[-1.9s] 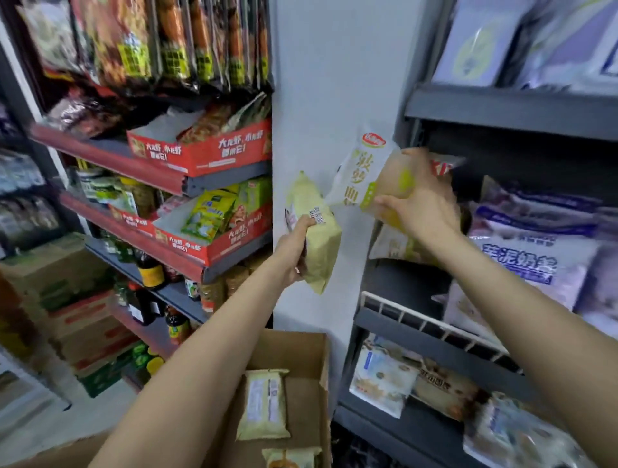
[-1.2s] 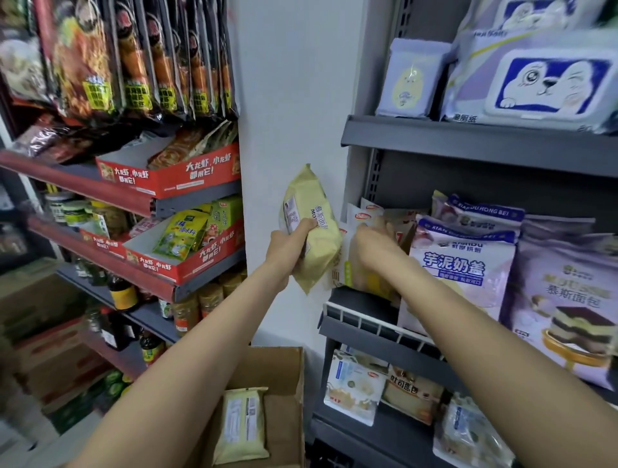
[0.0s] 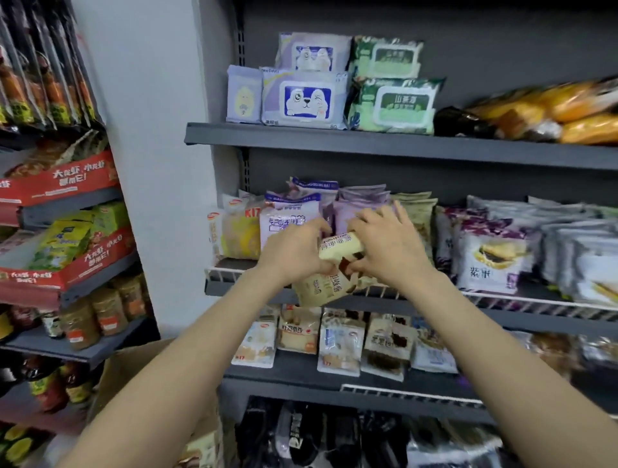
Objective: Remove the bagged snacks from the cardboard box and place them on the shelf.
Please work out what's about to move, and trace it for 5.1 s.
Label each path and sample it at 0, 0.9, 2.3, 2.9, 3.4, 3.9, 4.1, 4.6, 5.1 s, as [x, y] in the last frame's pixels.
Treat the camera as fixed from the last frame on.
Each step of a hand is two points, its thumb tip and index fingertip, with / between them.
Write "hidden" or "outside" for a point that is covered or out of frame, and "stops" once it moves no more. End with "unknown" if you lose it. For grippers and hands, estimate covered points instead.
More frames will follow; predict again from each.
yellow mousse bread bag: [328, 270] [433, 209] hidden hidden hidden hidden hidden hidden [438, 216]
yellow mousse bread bag: [192, 454] [192, 454] [192, 454] outside [174, 426] [169, 368] [159, 351] [146, 304] [306, 232]
yellow mousse bread bag: [162, 418] [162, 418] [162, 418] [162, 418] [162, 418] [142, 403] [135, 398] [152, 347] [275, 294]
left hand: [336, 264]/[330, 226] [415, 221]/[393, 205] [181, 338]/[174, 343] [155, 449]/[153, 456] [136, 448]/[132, 449] [129, 397]/[130, 398] [123, 373]/[126, 374] [124, 307]/[122, 313] [260, 235]/[247, 248]
right hand: [345, 263]/[348, 223] [438, 227]/[448, 174] [211, 342]/[207, 347] outside/[183, 444] [171, 406]/[175, 401] [180, 348]/[183, 349] [173, 334]/[175, 335] [145, 318]/[153, 268] [330, 232]/[338, 227]

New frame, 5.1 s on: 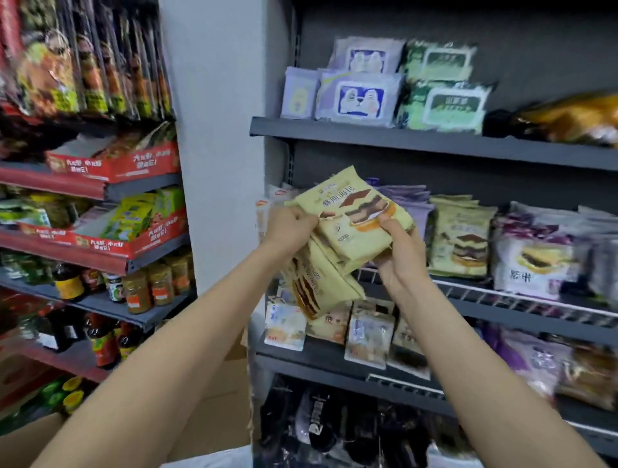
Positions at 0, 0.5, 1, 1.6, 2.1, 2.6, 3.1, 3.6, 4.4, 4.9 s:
yellow mousse bread bag: [353, 218] [462, 237] [458, 247] [465, 249] stops
yellow mousse bread bag: [319, 275] [400, 265] [394, 255] [408, 223] [398, 240] [398, 237] stops
left hand: [312, 218]/[302, 227] [427, 213]/[424, 220] [393, 196]/[393, 201] [378, 179]/[383, 187] [388, 234]/[399, 207] [371, 227]/[377, 208] [274, 234]/[259, 193] [275, 224]/[286, 189] [273, 219]/[283, 185] [287, 234]/[293, 194]
right hand: [377, 220]/[385, 215] [466, 224]/[457, 228] [453, 241]/[474, 216] [424, 218]/[430, 201] [408, 253]/[416, 208] [401, 244]/[408, 206] [297, 220]/[299, 197] [276, 245]/[293, 222] [284, 231]/[298, 222] [300, 205]/[312, 170]

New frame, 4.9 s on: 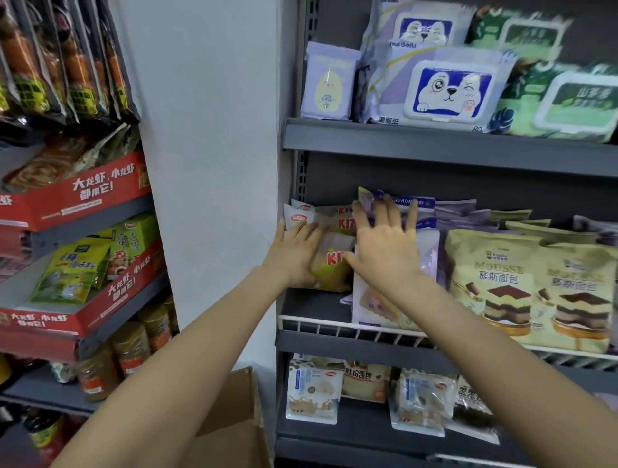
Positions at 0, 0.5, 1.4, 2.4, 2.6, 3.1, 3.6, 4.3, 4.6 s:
purple and white taro bread bag: [394, 278] [393, 276] [393, 276] [395, 271] [402, 276] [404, 279] [401, 278] [409, 275] [407, 276]
left hand: [320, 282]/[324, 224] [327, 270]/[334, 225] [334, 256]/[335, 226] [320, 276]/[337, 226] [318, 271]/[340, 218] [369, 245]/[361, 208] [390, 267]/[364, 210] [430, 288]/[436, 207] [419, 303]/[434, 216]
right hand: [346, 246]/[361, 194] [353, 260]/[364, 205] [356, 261]/[366, 211] [374, 286]/[387, 209] [373, 295]/[391, 205] [380, 243]/[407, 191] [375, 214]/[384, 197] [481, 276]/[480, 213] [466, 308]/[471, 222]

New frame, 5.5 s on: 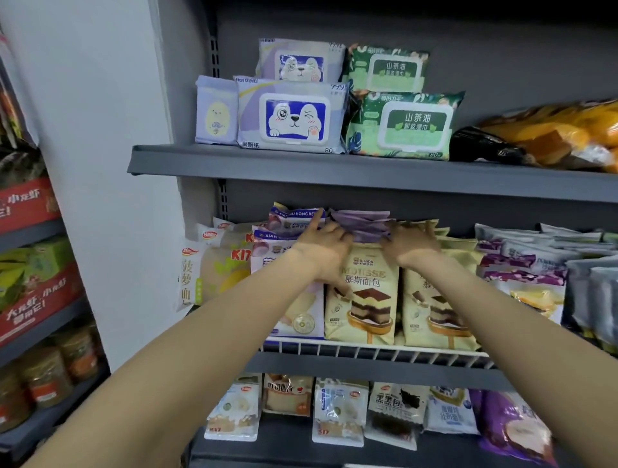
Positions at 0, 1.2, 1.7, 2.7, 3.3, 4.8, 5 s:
yellow mousse bread bag: [440, 299] [455, 300] [451, 301] [452, 290] [476, 293] [550, 287] [550, 287]
white and magenta purple-rice bread bag: [526, 301] [526, 301] [526, 301] [526, 301] [526, 301] [500, 303] [497, 303]
left hand: [355, 292]/[354, 231] [381, 303]/[377, 228] [427, 327]/[431, 243] [442, 292]/[427, 226] [461, 266]/[462, 221] [486, 231]/[467, 237] [472, 236]/[459, 244]
right hand: [383, 234]/[386, 220] [415, 248]/[409, 222] [451, 310]/[450, 243] [434, 232]/[430, 228] [495, 216]/[481, 207] [507, 313]/[517, 263] [503, 315]/[507, 269]

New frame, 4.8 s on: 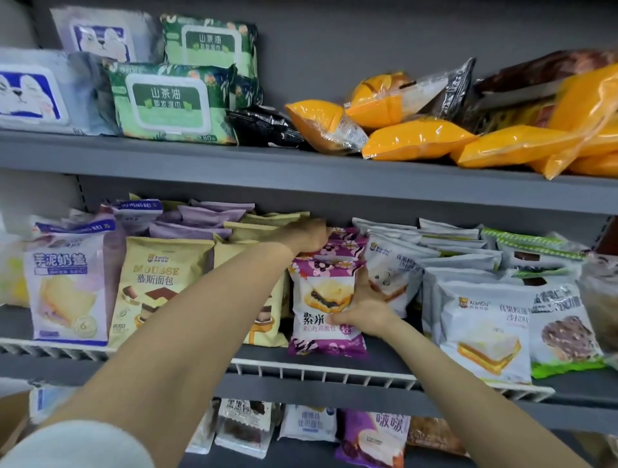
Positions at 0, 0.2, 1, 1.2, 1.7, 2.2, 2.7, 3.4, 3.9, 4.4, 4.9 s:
left hand: [328, 226]/[319, 233] [325, 232]/[314, 240] [319, 226]/[316, 237] [321, 225]/[319, 238] [344, 218]/[326, 222] [325, 223]/[322, 228] [324, 208]/[323, 215] [353, 263]/[356, 252] [355, 251]/[359, 248] [377, 274]/[388, 245] [405, 283]/[395, 229]
right hand: [328, 318]/[361, 262] [326, 319]/[354, 268] [331, 320]/[344, 277] [331, 320]/[342, 279] [332, 319]/[344, 279] [331, 313]/[348, 277] [333, 310]/[343, 275] [315, 329]/[354, 282] [313, 345]/[355, 279] [415, 268]/[411, 247] [422, 251]/[431, 252]

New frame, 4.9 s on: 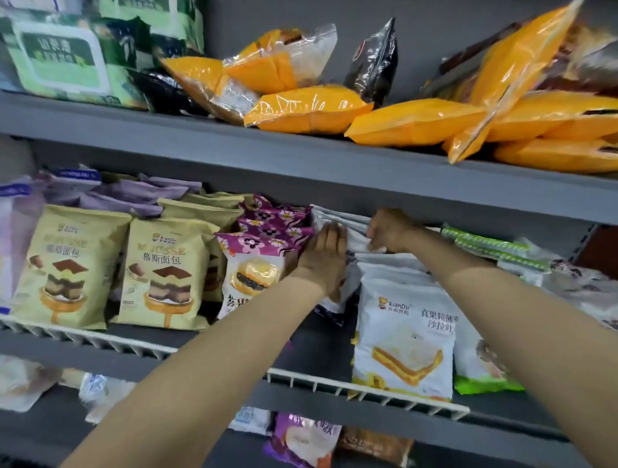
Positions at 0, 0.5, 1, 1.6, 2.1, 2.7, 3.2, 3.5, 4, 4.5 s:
white salad toast bag: [406, 338] [406, 338] [406, 338] [405, 333] [398, 329] [401, 326] [403, 322] [403, 322] [402, 320] [398, 324]
left hand: [343, 278]/[339, 220] [343, 287]/[333, 219] [341, 269]/[335, 219] [385, 320]/[378, 247] [376, 360]/[393, 262] [388, 370]/[411, 266] [392, 362]/[422, 261] [393, 361]/[425, 267] [392, 362]/[414, 263] [400, 226]/[395, 224]
right hand: [368, 246]/[377, 248] [337, 237]/[344, 219] [349, 241]/[342, 218] [404, 322]/[404, 249] [405, 376]/[420, 270] [427, 283]/[468, 236] [419, 250]/[425, 237] [427, 244]/[438, 236] [453, 242]/[453, 233] [464, 231]/[459, 227]

